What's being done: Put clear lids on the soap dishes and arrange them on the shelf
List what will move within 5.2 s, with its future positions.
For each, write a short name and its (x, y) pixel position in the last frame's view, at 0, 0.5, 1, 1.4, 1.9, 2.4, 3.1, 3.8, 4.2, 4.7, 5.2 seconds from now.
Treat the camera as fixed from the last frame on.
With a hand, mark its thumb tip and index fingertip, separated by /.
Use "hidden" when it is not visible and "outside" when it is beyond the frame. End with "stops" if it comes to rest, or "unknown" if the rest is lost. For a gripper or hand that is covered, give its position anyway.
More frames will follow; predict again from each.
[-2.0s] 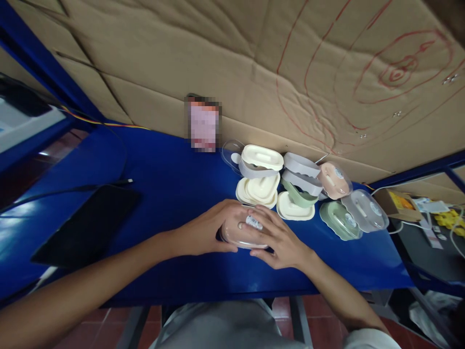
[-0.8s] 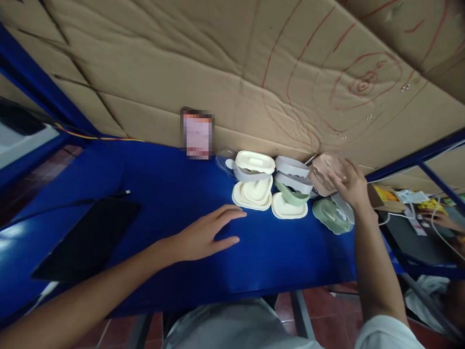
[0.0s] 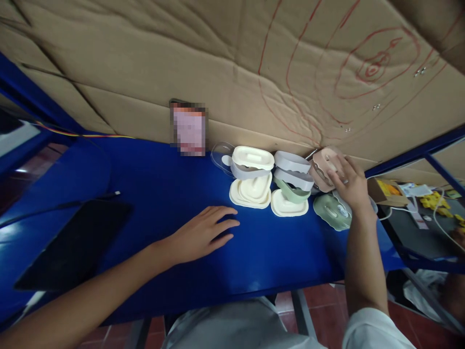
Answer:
cream soap dish tray: (240, 196) (240, 196) (226, 212) (219, 206) (221, 207) (217, 199) (221, 200) hidden hidden hidden hidden
cream soap dish tray: (255, 186) (255, 186) (253, 202) (253, 216) stops
gray soap dish: (248, 173) (248, 173) (248, 173) (248, 173) (248, 173) (248, 173) (244, 174) (217, 199) (216, 205) (216, 199) (217, 197)
clear lid with sticker: (224, 158) (224, 158) (224, 158) (224, 158) (245, 168) (290, 236) (274, 234) stops
clear lid with sticker: hidden hidden hidden hidden (226, 169) (226, 169) (226, 169) (226, 169) (226, 169) (232, 163) (220, 192)
left hand: (230, 233)/(239, 227) (234, 235)/(245, 209) (226, 228)/(221, 230) (216, 224)/(218, 222) (218, 224)/(218, 224) (214, 214)/(216, 213) (215, 219)/(217, 187) (210, 221)/(218, 186) (211, 222)/(217, 186) (216, 220)/(207, 170) (217, 211)/(216, 183)
right hand: (329, 172)/(338, 156) (289, 203)/(284, 196) (256, 228)/(247, 217) (233, 186)/(228, 174) (266, 171)/(262, 170) (294, 252)/(286, 243) (256, 182)/(249, 172) (224, 217)/(209, 211) (235, 198)/(221, 191) (241, 180)/(241, 181) (242, 190)/(245, 170)

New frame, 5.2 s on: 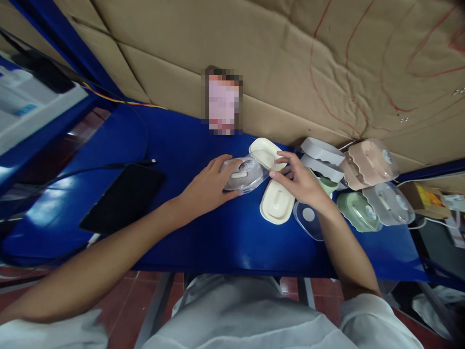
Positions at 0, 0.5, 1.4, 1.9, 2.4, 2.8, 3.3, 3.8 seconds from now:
cream soap dish tray: (278, 201) (278, 201) (278, 201) (255, 185) (259, 187) (258, 199) (259, 198) hidden
gray soap dish: (241, 177) (241, 178) (211, 167) (199, 167) stops
green soap dish: (325, 183) (325, 183) (314, 180) (322, 180) (308, 183) (258, 183) (257, 181) (253, 180)
clear lid with sticker: (246, 173) (243, 172) (210, 161) (199, 160) stops
left hand: (240, 191)/(243, 163) (245, 193)/(244, 163) (219, 181)/(220, 148) (250, 207)/(242, 195) (234, 197)/(243, 194) (237, 195)/(252, 184) (241, 195)/(251, 187) (241, 195)/(246, 189)
right hand: (269, 174)/(273, 154) (259, 188)/(248, 165) (317, 180)/(308, 176) (297, 202)/(289, 195) (313, 195)/(313, 187) (272, 202)/(264, 196) (269, 200)/(260, 195) (270, 201)/(259, 190)

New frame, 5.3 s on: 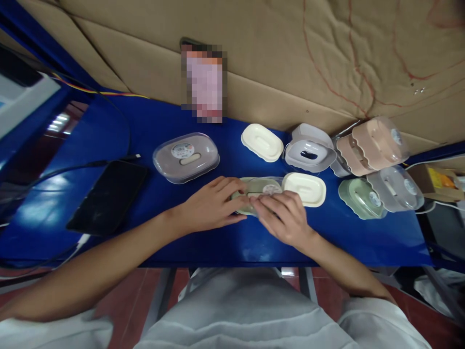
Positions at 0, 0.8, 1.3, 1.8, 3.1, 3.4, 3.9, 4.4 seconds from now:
cream soap dish tray: (304, 189) (304, 189) (304, 189) (304, 189) (263, 197) (272, 204) hidden hidden
green soap dish: (251, 196) (255, 191) (252, 186) (253, 183) (203, 183) stops
gray soap dish: (309, 154) (309, 154) (309, 154) (309, 154) (303, 161) (296, 173) (269, 191) (267, 193)
clear lid with sticker: (266, 191) (254, 185) (252, 182) (253, 178) (202, 178) stops
left hand: (244, 212)/(247, 201) (240, 202)/(247, 187) (241, 201)/(250, 186) (242, 198)/(251, 181) (257, 223)/(273, 218) (254, 217)/(273, 211) (248, 209)/(265, 206) (252, 212)/(267, 206)
right hand: (261, 212)/(245, 201) (262, 212)/(257, 184) (261, 206)/(260, 184) (261, 203)/(263, 176) (306, 167)/(323, 147) (305, 184)/(301, 164) (266, 219)/(262, 205) (270, 218)/(264, 201)

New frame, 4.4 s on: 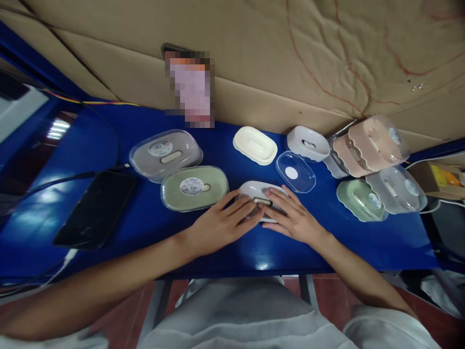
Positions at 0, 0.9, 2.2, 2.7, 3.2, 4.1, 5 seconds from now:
cream soap dish tray: (255, 145) (255, 145) (255, 145) (255, 145) (256, 159) (255, 195) hidden
gray soap dish: (260, 200) (263, 210) (221, 185) (163, 151) (157, 150) stops
gray soap dish: (308, 143) (308, 143) (308, 143) (308, 143) (308, 143) (274, 176) (262, 195)
clear lid with sticker: (295, 173) (282, 203) (217, 177) (156, 138) (151, 138) stops
clear lid with sticker: hidden hidden hidden (301, 159) (301, 159) (301, 159) (290, 162)
left hand: (245, 220)/(260, 213) (246, 224)/(263, 223) (204, 212)/(210, 200) (158, 175)/(147, 152) (245, 231)/(263, 222) (245, 209)/(256, 202) (250, 210)/(259, 202)
right hand: (264, 225)/(257, 208) (307, 180)/(292, 181) (276, 193)/(269, 174) (220, 213)/(214, 186) (263, 187)/(257, 174) (281, 195)/(276, 189) (293, 177)/(294, 158)

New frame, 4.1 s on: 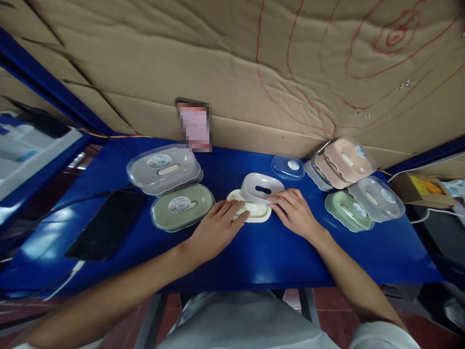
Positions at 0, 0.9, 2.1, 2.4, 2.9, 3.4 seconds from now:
green soap dish: (182, 208) (182, 208) (182, 208) (175, 211) (158, 227) (160, 224)
gray soap dish: (262, 189) (253, 206) (251, 200) (262, 182) (264, 177) (265, 174)
clear lid with sticker: (180, 204) (180, 204) (180, 204) (175, 207) (154, 222) (156, 218)
clear lid with sticker: (288, 168) (279, 177) (255, 196) (265, 177) (267, 171) (267, 169)
left hand: (238, 220)/(248, 214) (243, 221)/(251, 213) (234, 214)/(247, 205) (218, 219)/(228, 207) (184, 243)/(198, 232) (261, 219)/(247, 226)
right hand: (271, 206)/(266, 201) (282, 190)/(282, 173) (263, 215)/(254, 199) (273, 200)/(268, 183) (267, 203)/(264, 181) (266, 207)/(260, 190)

